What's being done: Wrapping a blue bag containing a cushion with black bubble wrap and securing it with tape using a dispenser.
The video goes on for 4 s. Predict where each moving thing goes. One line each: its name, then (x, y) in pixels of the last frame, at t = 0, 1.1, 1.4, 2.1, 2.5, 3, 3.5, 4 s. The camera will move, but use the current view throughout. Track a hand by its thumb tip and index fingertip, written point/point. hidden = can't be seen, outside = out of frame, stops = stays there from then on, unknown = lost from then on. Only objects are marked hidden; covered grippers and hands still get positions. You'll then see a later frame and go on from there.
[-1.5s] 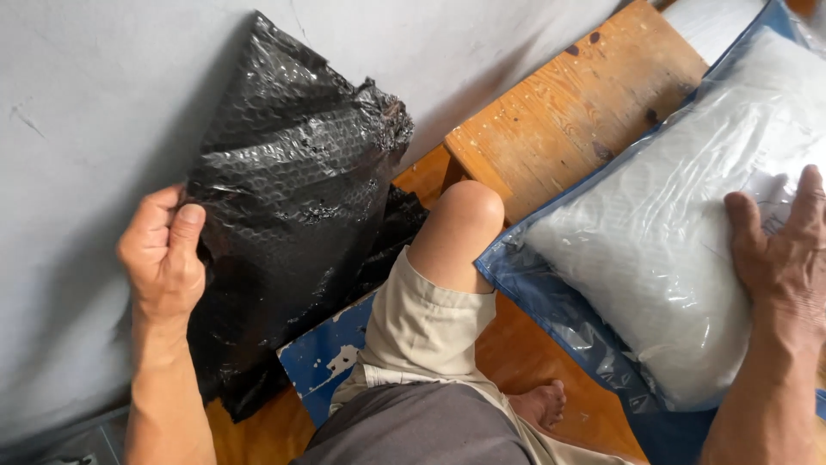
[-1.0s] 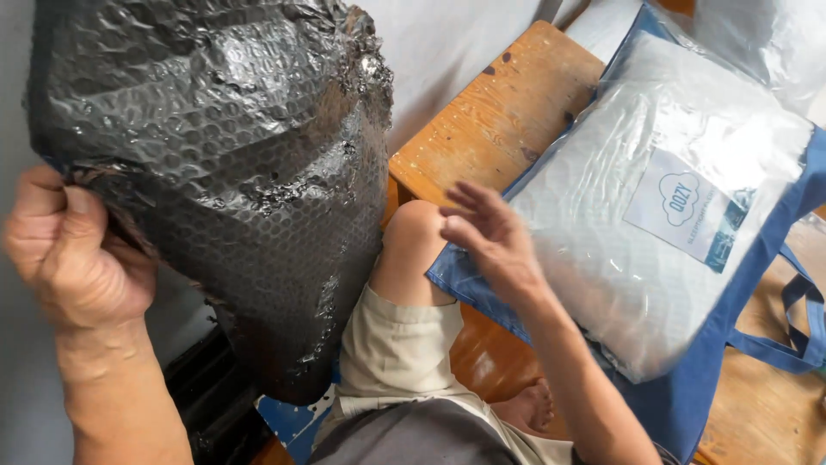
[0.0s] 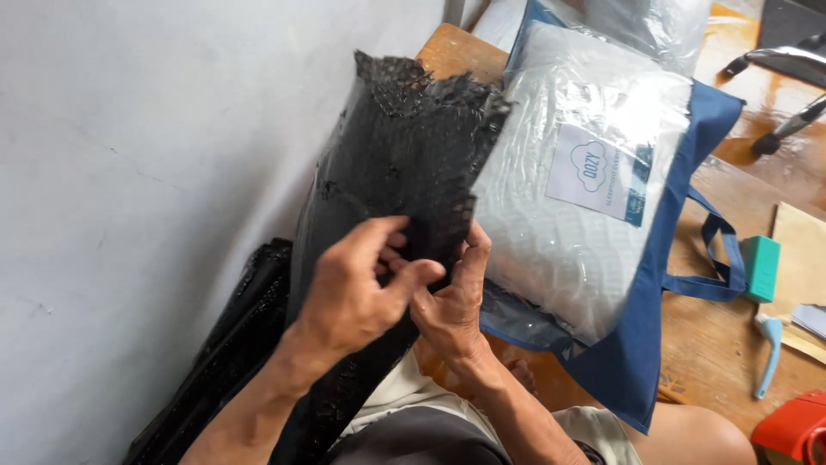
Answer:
black bubble wrap sheet: (387, 207) (532, 201) (564, 209) (551, 241) (553, 238) (595, 250) (584, 257) (583, 253)
left hand: (438, 272)/(407, 222) outside (382, 91)/(383, 83) (359, 133)/(346, 112) (373, 130)/(346, 120) (516, 174)/(509, 169) (500, 197)/(501, 187) (439, 169)/(441, 165)
right hand: (401, 262)/(455, 222) outside outside (728, 258)/(780, 237) (726, 248)/(796, 240) (517, 220)/(566, 173) (629, 170)/(633, 149) (636, 139)/(644, 134)

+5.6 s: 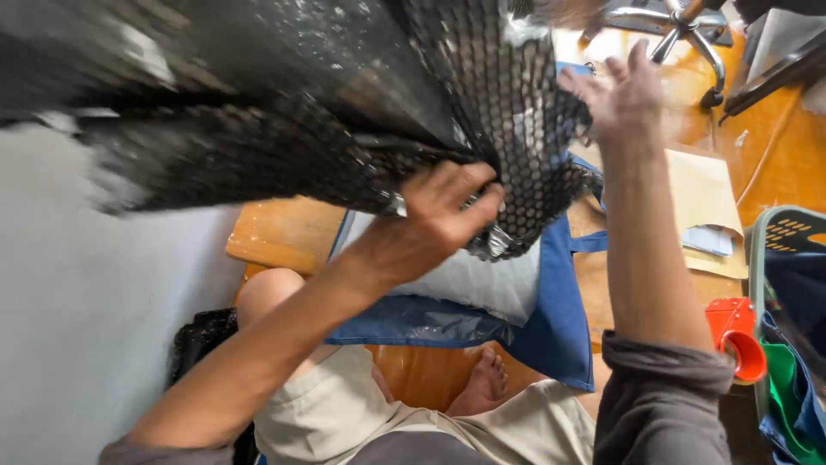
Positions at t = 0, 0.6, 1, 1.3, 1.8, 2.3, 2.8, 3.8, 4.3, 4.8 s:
black bubble wrap sheet: (348, 103) (449, 141) (442, 155) (452, 157) (433, 126) (466, 137) (466, 159) (477, 190) (473, 181) (462, 164)
left hand: (478, 191)/(494, 190) (478, 242)/(448, 175) (294, 96)/(304, 121) (284, 40)/(310, 87) (314, 50)/(315, 44) outside (336, 11)/(323, 41) (332, 184)/(326, 179) (439, 193)/(414, 122) (497, 219)/(503, 176)
right hand: (652, 35)/(611, 49) (602, 171)/(611, 167) (605, 172)/(616, 150) (569, 43)/(567, 49) (539, 0)/(538, 1) (635, 27)/(691, 2) (615, 73)/(620, 83) (609, 237)/(615, 222) (566, 201)/(574, 185) (612, 104)/(591, 130)

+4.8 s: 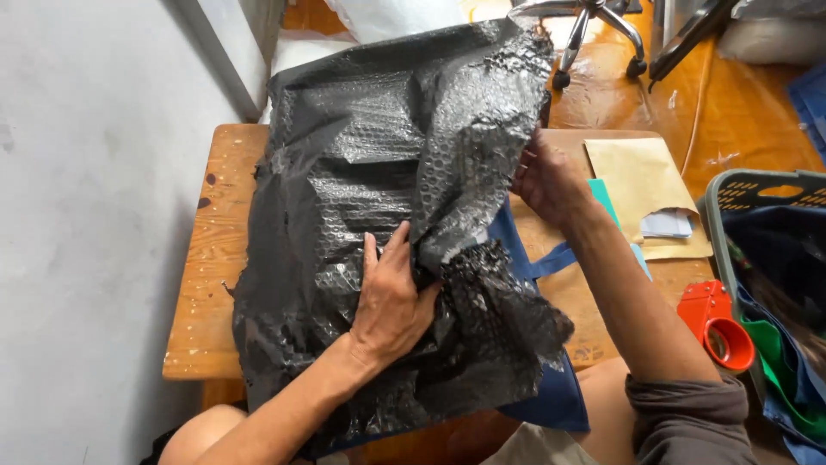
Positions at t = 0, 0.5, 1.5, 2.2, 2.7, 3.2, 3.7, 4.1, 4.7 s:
black bubble wrap sheet: (394, 226) (392, 209) (407, 250) (411, 250) (414, 251) (408, 229) (398, 240) stops
left hand: (444, 281)/(437, 236) (482, 291)/(463, 240) (276, 230)/(271, 237) (273, 258)/(272, 263) (284, 246)/(280, 236) (260, 198)/(248, 219) (280, 361)/(286, 324) (273, 376)/(281, 328) (260, 294)/(262, 274)
right hand: (535, 126)/(520, 155) outside/(556, 10) (541, 183)/(559, 161) (562, 212)/(579, 207) (569, 215)/(589, 204) (579, 202)/(593, 198) (566, 365)/(570, 318) (569, 363)/(569, 321) (571, 292)/(576, 269)

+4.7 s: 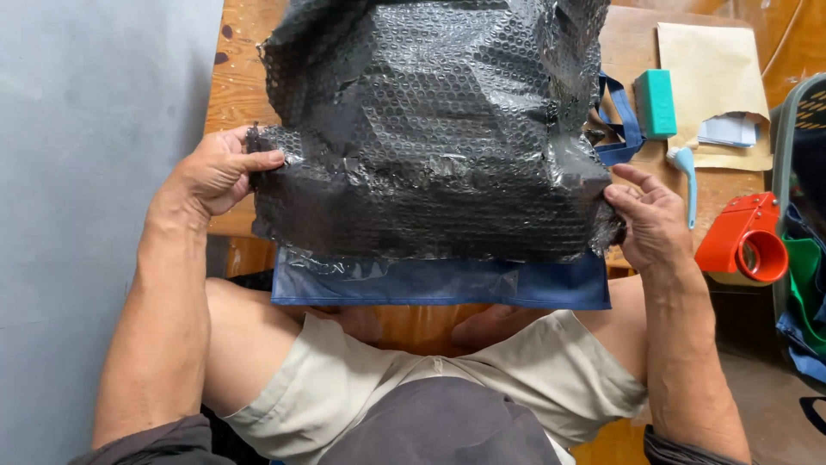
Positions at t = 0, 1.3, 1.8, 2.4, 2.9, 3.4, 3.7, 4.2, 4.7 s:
black bubble wrap sheet: (432, 110) (423, 87) (426, 97) (413, 97) (420, 100) (426, 76) (434, 80) (440, 77) (432, 78)
left hand: (280, 157)/(283, 139) (321, 164)/(316, 149) (324, 160)/(312, 150) (284, 137)/(277, 131) (294, 143)/(288, 135) (297, 110)/(287, 101) (290, 93)/(174, 42) (438, 195)/(435, 128) (465, 211)/(465, 127)
right hand: (607, 189)/(617, 169) (563, 204)/(580, 143) (558, 192)/(580, 143) (581, 183)/(600, 153) (584, 191)/(603, 159) (588, 158)/(607, 136) (590, 158)/(669, 119) (455, 217)/(470, 161) (408, 39)/outside

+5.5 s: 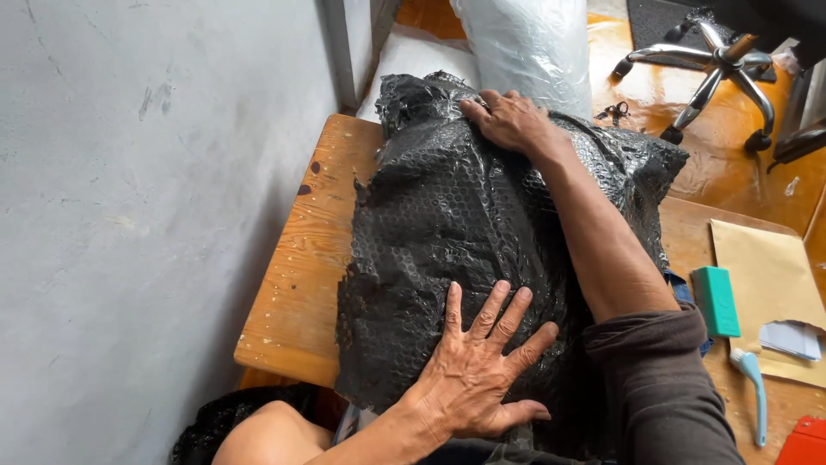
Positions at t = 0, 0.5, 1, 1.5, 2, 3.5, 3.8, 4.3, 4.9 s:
black bubble wrap sheet: (490, 252) (500, 253) (509, 263) (513, 264) (518, 255) (506, 263) (505, 255) stops
left hand: (548, 415)/(557, 326) (545, 412)/(553, 326) (545, 413)/(558, 328) (534, 409)/(553, 329) (532, 407)/(553, 328) (357, 309)/(353, 321) (352, 325)/(351, 309) (349, 316)/(346, 305) (354, 311)/(345, 308)
right hand: (462, 105)/(478, 102) (465, 100)/(489, 103) (591, 146)/(611, 126) (631, 238)/(652, 219) (681, 358)/(660, 365) (648, 375)/(659, 347) (650, 373)/(662, 346) (652, 368)/(664, 346) (646, 366)/(661, 348)

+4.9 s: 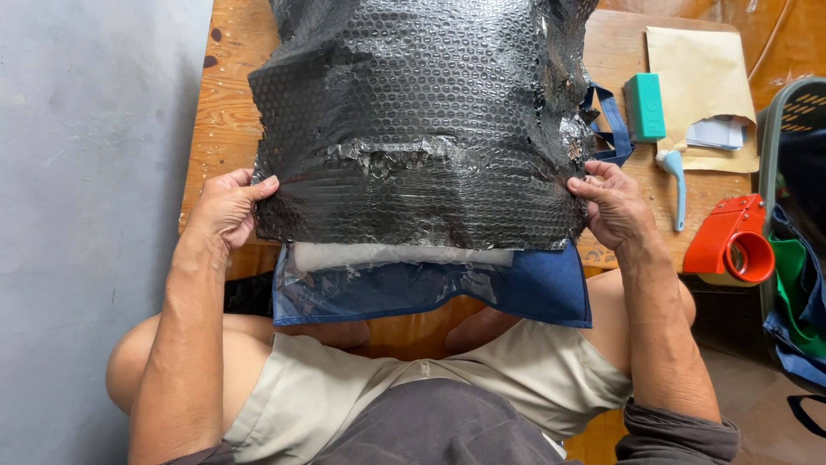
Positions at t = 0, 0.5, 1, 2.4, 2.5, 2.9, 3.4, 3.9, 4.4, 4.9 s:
black bubble wrap sheet: (419, 97) (426, 97) (423, 95) (434, 96) stops
left hand: (280, 176)/(273, 176) (275, 177)/(270, 176) (274, 183)/(267, 179) (270, 185)/(264, 179) (273, 186)/(266, 181) (287, 193)/(275, 184) (311, 130)/(309, 135) (302, 129)/(302, 129) (301, 131)/(300, 135) (299, 133)/(297, 143)
right hand: (567, 179)/(585, 163) (568, 179)/(585, 164) (566, 185)/(584, 170) (577, 192)/(599, 171) (574, 193)/(597, 170) (569, 194)/(584, 172) (567, 197)/(581, 173) (569, 190)/(583, 168) (560, 189)/(578, 168) (545, 194)/(560, 171)

